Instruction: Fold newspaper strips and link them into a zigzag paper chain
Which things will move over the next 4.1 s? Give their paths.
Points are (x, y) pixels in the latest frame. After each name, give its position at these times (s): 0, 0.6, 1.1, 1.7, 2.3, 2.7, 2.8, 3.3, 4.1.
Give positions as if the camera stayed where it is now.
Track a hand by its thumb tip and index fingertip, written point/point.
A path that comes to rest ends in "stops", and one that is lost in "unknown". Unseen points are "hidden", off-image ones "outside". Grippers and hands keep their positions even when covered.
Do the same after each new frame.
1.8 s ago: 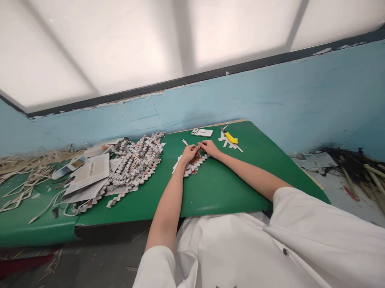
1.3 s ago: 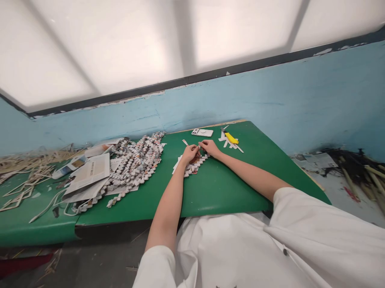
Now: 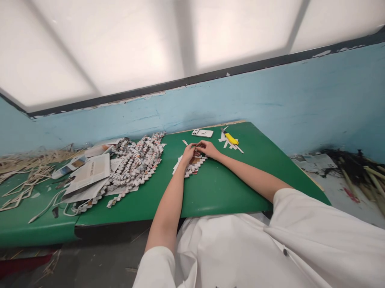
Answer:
left hand: (197, 146)/(198, 145) (196, 145)/(197, 145) (195, 143)/(197, 145) (198, 146)/(198, 145) (200, 145)/(200, 147) (212, 160)/(206, 156) (211, 160)/(206, 156) (198, 143)/(198, 142) (196, 144)/(195, 142)
right hand: (196, 148)/(197, 148) (196, 149)/(194, 148) (197, 147)/(196, 146) (196, 146)/(200, 151) (203, 139)/(203, 144) (206, 136)/(207, 140) (207, 136)/(207, 140) (208, 134)/(208, 138) (199, 142)/(200, 146)

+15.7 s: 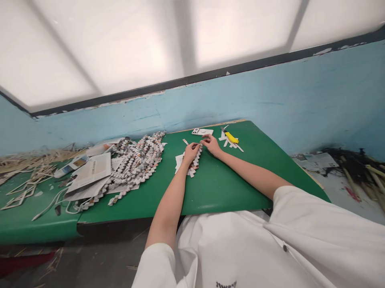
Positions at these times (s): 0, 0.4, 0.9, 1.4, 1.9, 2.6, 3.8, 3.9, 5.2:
printed newspaper piece: (190, 166) (190, 166) (193, 161) (191, 152) (193, 143) (196, 140) (198, 143) stops
left hand: (200, 144)/(200, 145) (188, 147)/(188, 145) (197, 153)/(193, 151) (190, 143)/(189, 145) (184, 136)/(183, 139) (191, 141)/(189, 140) (194, 141)/(192, 141) (193, 141)/(192, 141) (198, 142)/(196, 146)
right hand: (202, 141)/(203, 138) (204, 140)/(204, 139) (204, 140)/(205, 139) (204, 140)/(204, 139) (204, 136)/(202, 143) (203, 139)/(203, 140) (207, 135)/(204, 138) (207, 134)/(205, 141) (200, 140)/(203, 146)

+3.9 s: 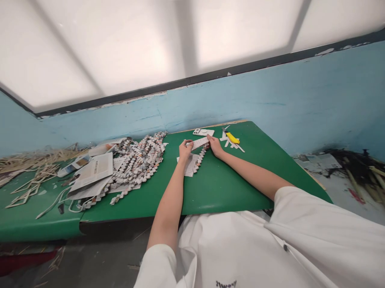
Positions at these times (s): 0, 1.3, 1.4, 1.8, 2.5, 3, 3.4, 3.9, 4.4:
right hand: (208, 134)/(206, 141) (201, 140)/(205, 146) stops

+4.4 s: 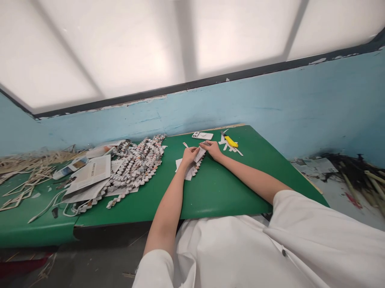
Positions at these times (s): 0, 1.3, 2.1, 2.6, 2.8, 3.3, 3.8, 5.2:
printed newspaper piece: (199, 153) (196, 147) (197, 145) (197, 147) stops
left hand: (201, 148)/(201, 150) (189, 142)/(190, 147) (194, 146)/(193, 145) (191, 143)/(196, 146) (197, 146)/(197, 148) (200, 148)/(199, 148) (202, 149)/(200, 154) (203, 148)/(198, 155)

